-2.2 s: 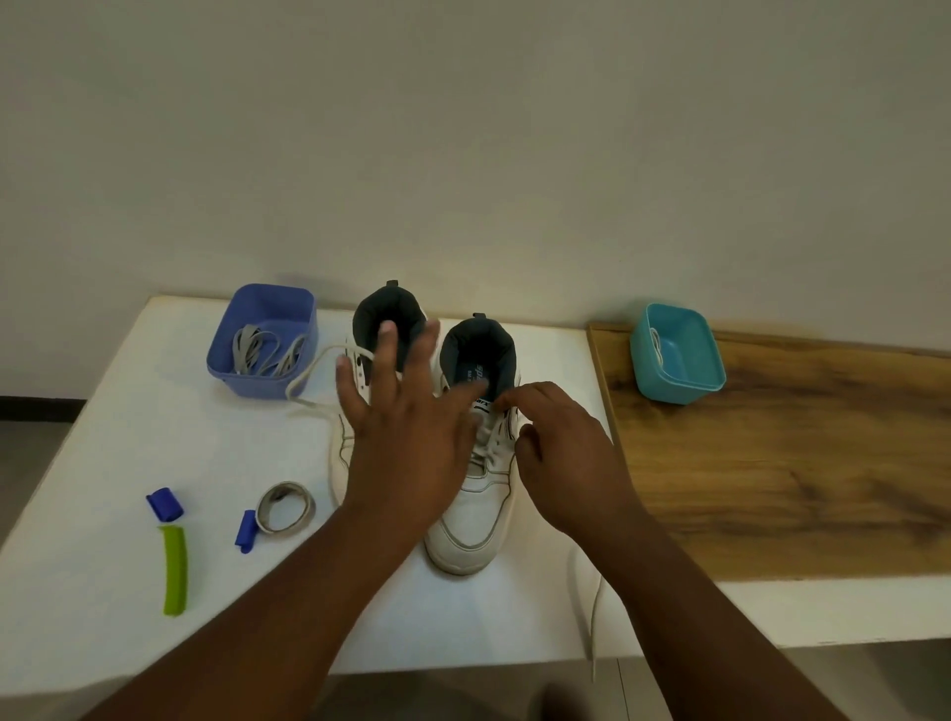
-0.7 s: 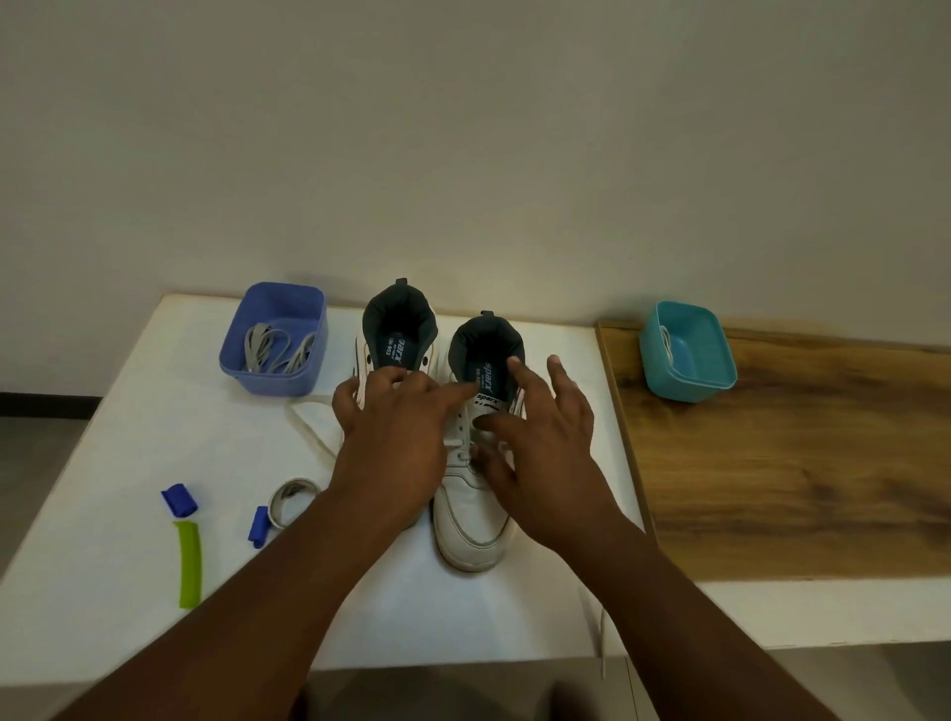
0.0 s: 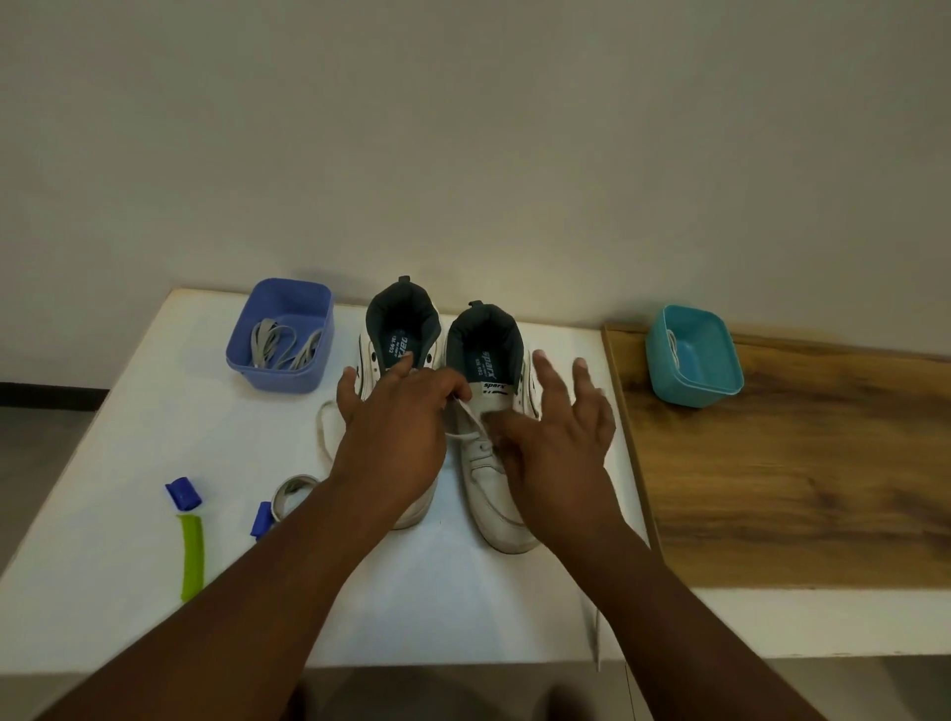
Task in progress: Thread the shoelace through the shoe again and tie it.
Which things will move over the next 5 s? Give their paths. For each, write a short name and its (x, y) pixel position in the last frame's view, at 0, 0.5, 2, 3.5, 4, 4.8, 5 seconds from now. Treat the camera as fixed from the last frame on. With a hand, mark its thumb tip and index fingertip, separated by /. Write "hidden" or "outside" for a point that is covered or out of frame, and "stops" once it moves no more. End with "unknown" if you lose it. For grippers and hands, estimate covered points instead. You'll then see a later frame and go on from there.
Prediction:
white shoelace: (475, 431) (525, 418) (473, 435) (575, 438) (496, 436) (501, 432) (495, 425)
left hand: (428, 410)/(461, 387) (431, 411)/(467, 387) (502, 445)/(473, 398) (499, 434)/(461, 410) (491, 430)/(476, 425) (477, 410)/(471, 406) (477, 415)/(474, 401)
right hand: (500, 441)/(490, 430) (547, 413)/(544, 381) (495, 437)/(485, 415) (615, 398)/(610, 395) (503, 429)/(495, 409) (511, 419)/(505, 412) (507, 420)/(501, 412)

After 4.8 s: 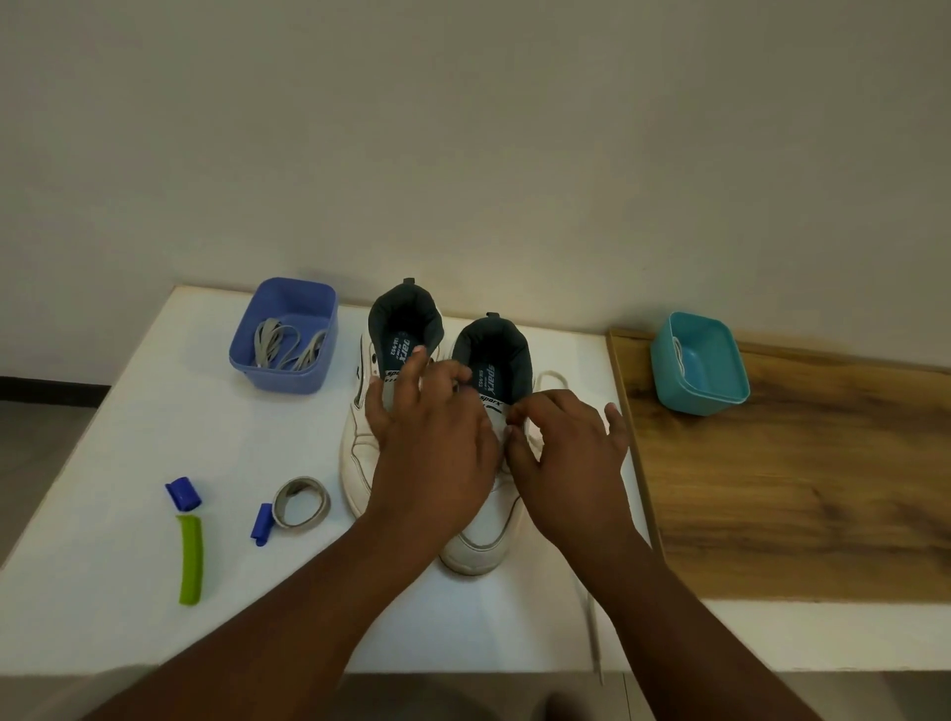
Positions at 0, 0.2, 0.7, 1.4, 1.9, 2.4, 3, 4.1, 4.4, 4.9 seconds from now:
white shoelace: (505, 439) (499, 432) (464, 421) (447, 393) (490, 447) (453, 386) (476, 433) (446, 371) (446, 463) (472, 474)
left hand: (481, 416)/(474, 412) (481, 421)/(478, 407) (430, 360)/(440, 347) (409, 360)/(409, 341) (475, 417)/(479, 415) (421, 358)/(422, 345) (454, 389)/(450, 382) (427, 357)/(424, 357) (428, 342)/(427, 396) (463, 453)/(460, 498)
right hand: (515, 425)/(509, 418) (511, 426)/(505, 418) (512, 430)/(504, 417) (515, 426)/(508, 411) (513, 424)/(506, 410) (513, 424)/(508, 408) (516, 424)/(511, 405) (549, 428)/(513, 407) (513, 424)/(506, 402) (512, 438)/(504, 406)

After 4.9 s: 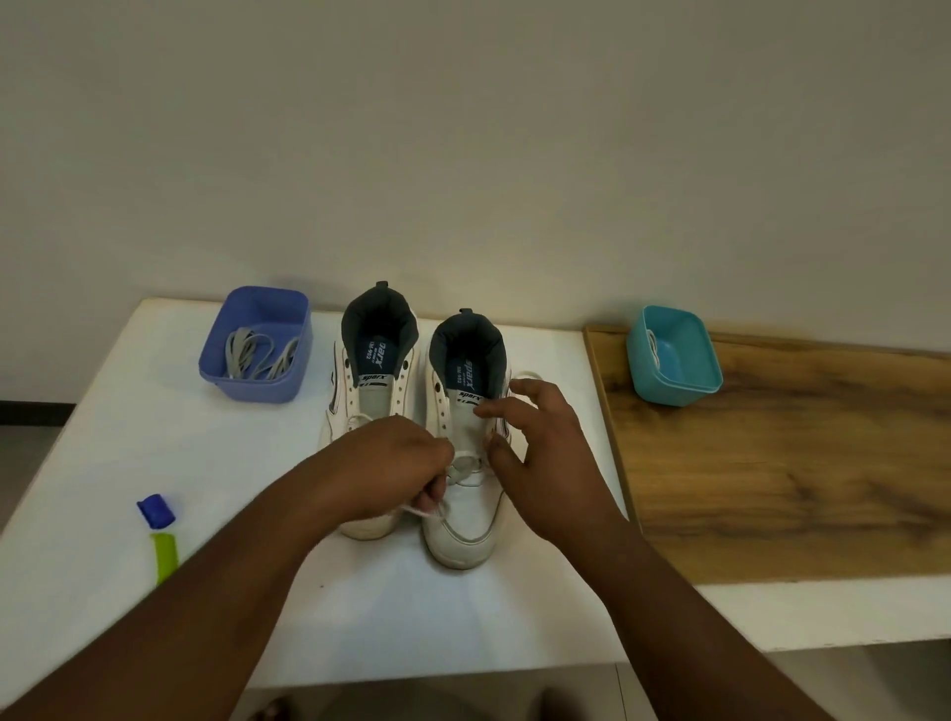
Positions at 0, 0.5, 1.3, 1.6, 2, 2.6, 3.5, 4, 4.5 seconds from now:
white shoelace: (450, 476) (462, 466) (449, 484) (450, 486) (436, 488) (442, 466) (446, 474) (487, 441) (533, 418)
left hand: (440, 456)/(438, 500) (455, 400)/(444, 436) (440, 440)/(456, 407) (433, 443)/(452, 429) (435, 432)/(455, 427) (427, 444)/(449, 431) (442, 431)/(456, 422) stops
right hand: (490, 437)/(480, 407) (461, 449)/(456, 444) (479, 446)/(472, 436) (498, 438)/(493, 436) (475, 446)/(465, 442) (491, 436)/(485, 437) (465, 453)/(464, 456) (510, 426)/(506, 392) (563, 397)/(565, 377)

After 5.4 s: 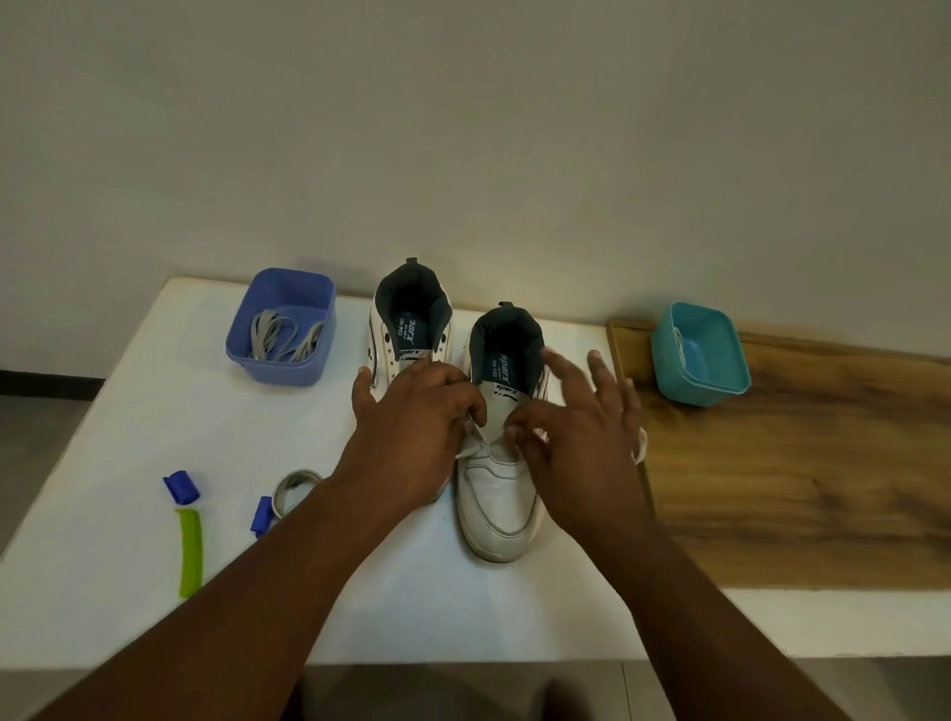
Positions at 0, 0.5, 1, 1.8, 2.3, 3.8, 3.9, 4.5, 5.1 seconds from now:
white shoelace: (498, 450) (480, 410) (427, 392) (534, 445) (448, 404) (486, 465) (568, 428) (596, 438) (558, 434)
left hand: (464, 413)/(480, 417) (535, 458)/(520, 369) (363, 297)/(398, 299) (531, 431)/(552, 411) (486, 357)/(492, 373) (531, 472)/(500, 382) (531, 473)/(502, 385) (541, 467)/(509, 395) (491, 427)/(506, 398)
right hand: (514, 431)/(510, 431) (514, 397)/(499, 383) (482, 454)/(477, 416) (502, 423)/(517, 359) (523, 445)/(533, 446) (551, 428)/(544, 431) (618, 412)/(609, 420) (643, 423)/(644, 421) (545, 436)/(546, 435)

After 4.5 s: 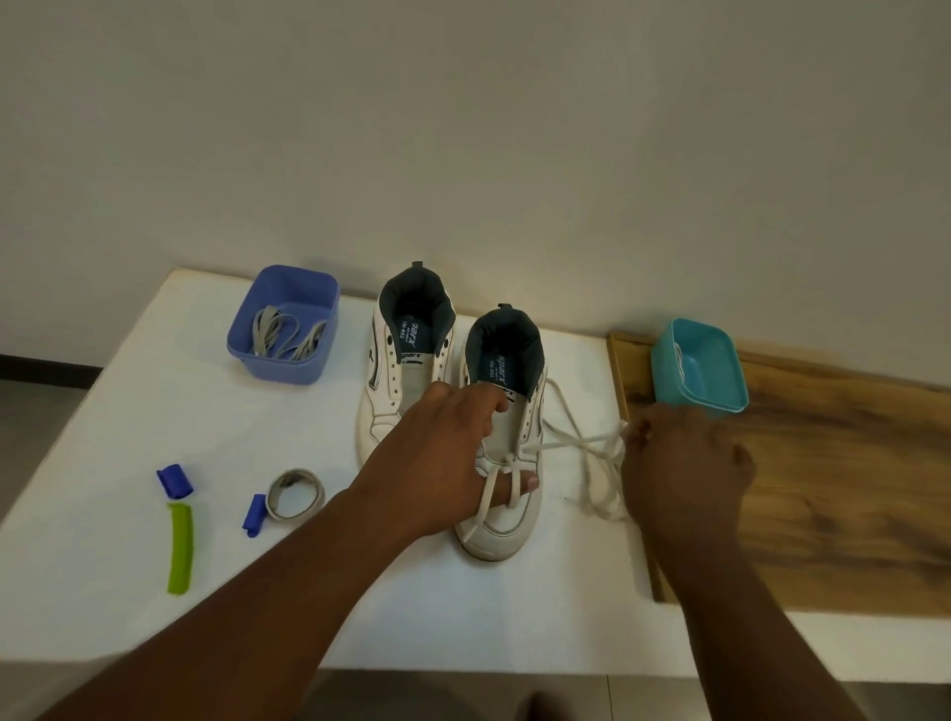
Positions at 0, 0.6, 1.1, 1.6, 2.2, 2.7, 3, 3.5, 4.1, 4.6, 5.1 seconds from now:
white shoelace: (594, 450) (557, 445) (544, 449) (615, 409) (559, 435) (943, 388) hidden hidden hidden hidden hidden
left hand: (540, 478)/(511, 404) (491, 435)/(507, 407) (542, 498)/(509, 414) (524, 501)/(509, 413) (522, 403)/(539, 420) unknown
right hand: (642, 437)/(643, 435) (544, 446)/(545, 446) (539, 442)/(535, 438) (730, 353)/(724, 362) (562, 388)/(552, 384) unknown

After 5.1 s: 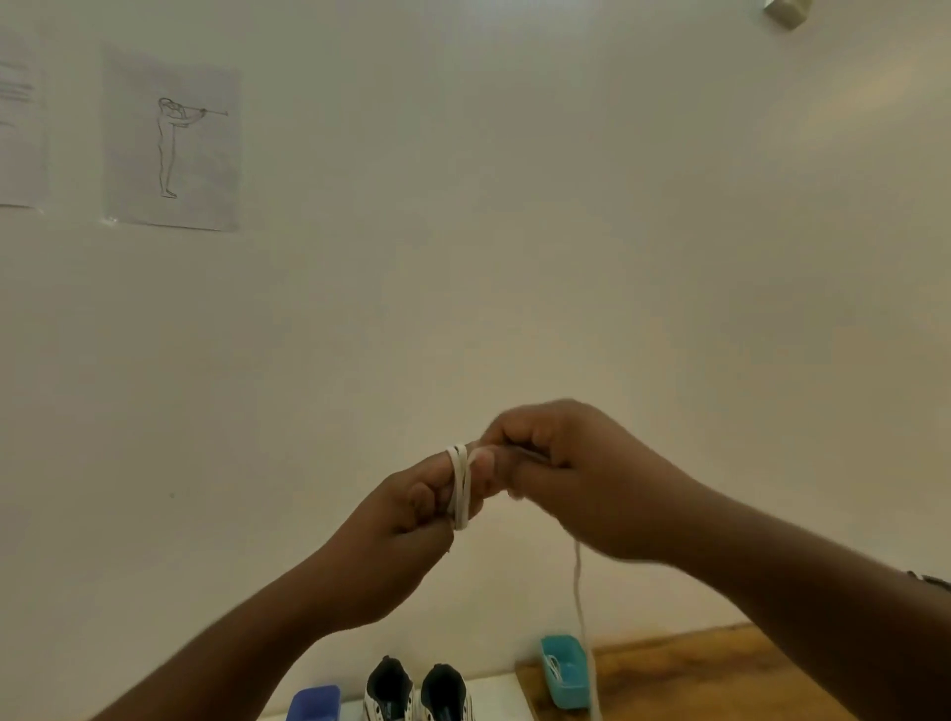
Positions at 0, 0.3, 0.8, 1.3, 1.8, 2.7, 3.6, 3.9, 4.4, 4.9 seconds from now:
white shoelace: (461, 485) (482, 519) (423, 486) (465, 512) (406, 482) (400, 484) (450, 550) (407, 532) (458, 581) (438, 569)
left hand: (455, 506)/(492, 478) (472, 553)/(521, 490) (419, 511)/(457, 452) (449, 547)/(498, 480) (397, 505)/(436, 447) (389, 508)/(423, 446) (444, 572)/(486, 517) (401, 550)/(436, 499) (454, 558)/(494, 550) (425, 546)/(461, 526)
right hand: (487, 454)/(482, 482) (472, 436)/(474, 446) (463, 525)/(482, 566) (457, 433)/(459, 447) (450, 544)/(459, 566) (462, 593)/(463, 595) (473, 562)/(475, 584) (455, 620)/(474, 639) (476, 512)/(462, 523) (480, 596)/(464, 610)

